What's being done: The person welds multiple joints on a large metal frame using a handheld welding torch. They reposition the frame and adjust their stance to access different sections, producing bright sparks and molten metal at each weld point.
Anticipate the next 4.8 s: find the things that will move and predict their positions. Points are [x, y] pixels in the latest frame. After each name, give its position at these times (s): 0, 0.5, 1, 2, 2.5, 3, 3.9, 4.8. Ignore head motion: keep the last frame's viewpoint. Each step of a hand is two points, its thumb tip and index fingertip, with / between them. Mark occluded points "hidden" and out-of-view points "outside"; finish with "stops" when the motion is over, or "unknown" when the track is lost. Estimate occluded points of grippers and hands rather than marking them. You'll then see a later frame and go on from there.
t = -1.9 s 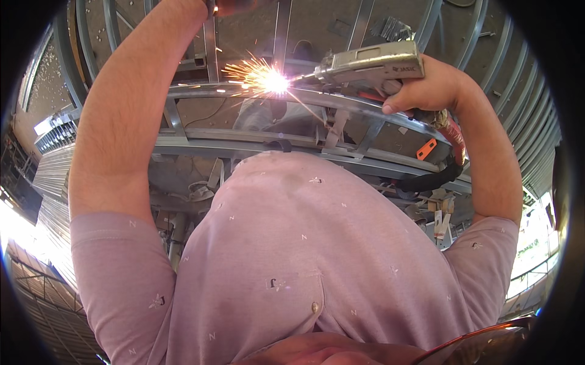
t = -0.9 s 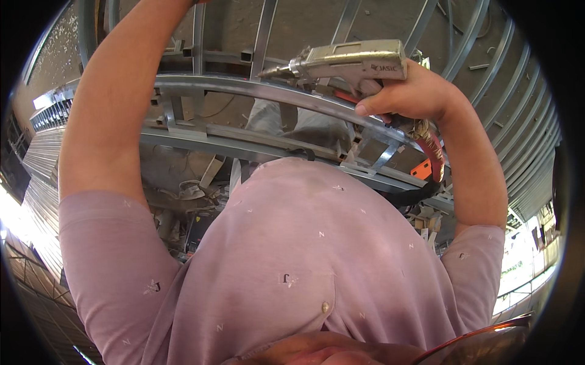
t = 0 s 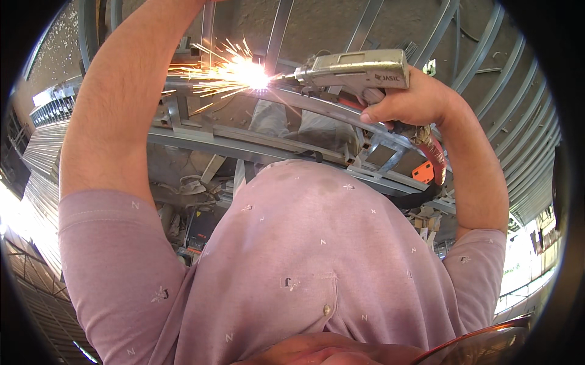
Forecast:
silver handheld welding torch: [356, 73] [357, 74] [363, 75] [376, 69] [295, 50] [289, 49] [294, 53] [305, 56]
right hand: [367, 117]/[352, 89] [370, 119]/[356, 94] [374, 119]/[361, 97] [375, 127]/[368, 90] [304, 107]/[301, 79] [299, 100]/[289, 71] [306, 100]/[300, 76] [317, 100]/[308, 73]

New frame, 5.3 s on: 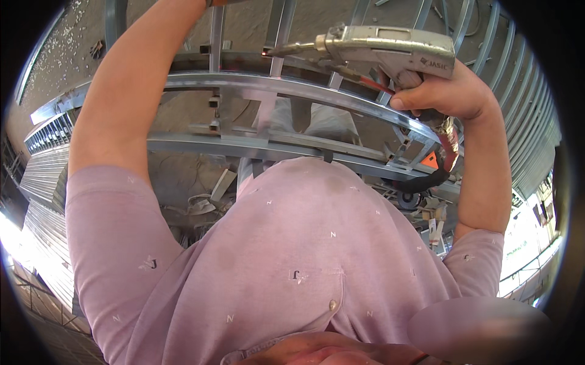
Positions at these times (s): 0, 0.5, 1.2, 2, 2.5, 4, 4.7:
silver handheld welding torch: [393, 52] [301, 44] [297, 43] [302, 44] [307, 46] [221, 35] [229, 34]
right hand: [396, 103]/[381, 67] [316, 94]/[305, 70] [312, 89]/[300, 65] [318, 88]/[307, 68] [324, 86]/[318, 72] [234, 73]/[236, 62] [244, 72]/[243, 61]

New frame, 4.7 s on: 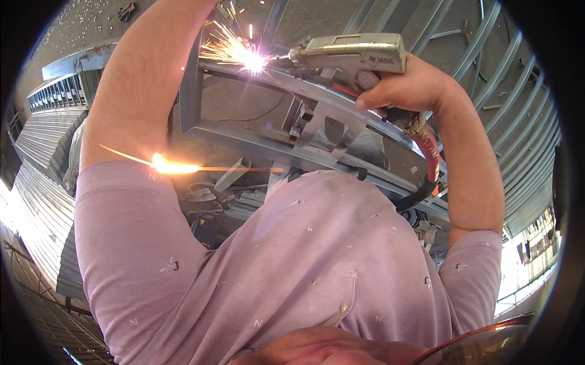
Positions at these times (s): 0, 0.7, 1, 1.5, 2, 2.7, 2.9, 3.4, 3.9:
silver handheld welding torch: [354, 56] [360, 59] [362, 59] [411, 64] [438, 204] [404, 240] [398, 251] [350, 277] [242, 173]
right hand: [362, 103]/[356, 87] [369, 105]/[362, 87] [371, 107]/[364, 89] [402, 118]/[398, 93] [420, 222]/[424, 203] [394, 246]/[391, 234] [387, 254]/[386, 243] [333, 282]/[341, 254] [219, 185]/[228, 162]

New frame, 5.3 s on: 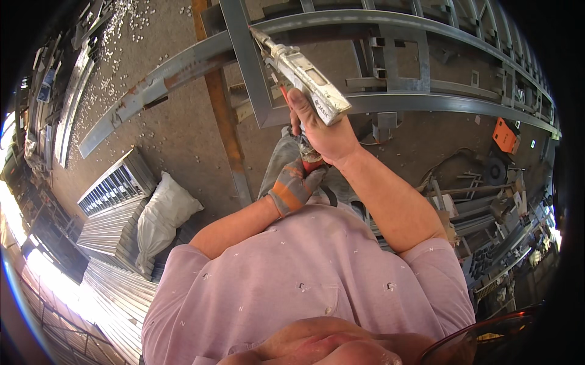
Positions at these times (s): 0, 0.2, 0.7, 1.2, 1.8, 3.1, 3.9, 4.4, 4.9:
silver handheld welding torch: [306, 82] [306, 81] [309, 81] [313, 82] [314, 86] [306, 118] [295, 116] [281, 108] [272, 101]
left hand: [323, 175]/[321, 165] [322, 174]/[321, 168] [325, 176]/[325, 167] [327, 176]/[327, 177] [328, 182]/[327, 170] [329, 200]/[332, 195] [217, 50]/[218, 47] stops
right hand: [290, 91]/[280, 87] [289, 91]/[281, 90] [290, 89]/[282, 84] [292, 92]/[288, 96] [292, 97]/[291, 102] [295, 154]/[293, 136] [280, 148]/[283, 123] [270, 142]/[271, 118] [271, 135]/[262, 113]

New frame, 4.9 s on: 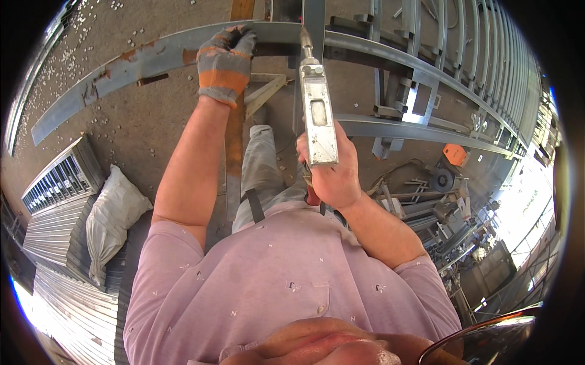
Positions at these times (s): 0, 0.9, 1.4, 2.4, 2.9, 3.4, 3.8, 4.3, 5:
silver handheld welding torch: [317, 111] [308, 111] [307, 113] [307, 121] [306, 125] [306, 128] [307, 126] [305, 127] [303, 130]
right hand: [308, 145]/[304, 121] [307, 149]/[301, 127] [301, 148]/[300, 129] [293, 153]/[297, 136] [292, 157]/[296, 139] [291, 159]/[295, 141] [301, 162]/[298, 143] stops

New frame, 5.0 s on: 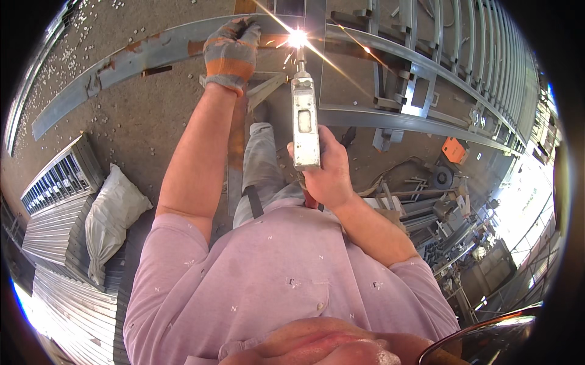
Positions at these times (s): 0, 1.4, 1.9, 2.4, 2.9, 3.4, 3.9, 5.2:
silver handheld welding torch: [304, 120] [508, 243] [501, 214] [466, 142] [280, 3] [265, 5] [264, 6] [264, 11]
left hand: [258, 29]/[254, 25] [234, 170]/[224, 165] [227, 155]/[216, 155] [216, 157]/[213, 160] [216, 159]/[209, 164] [217, 156]/[208, 162] [216, 156]/[209, 161] [219, 161]/[214, 166]
right hand: [299, 153]/[298, 137] [511, 236]/[506, 227] unknown

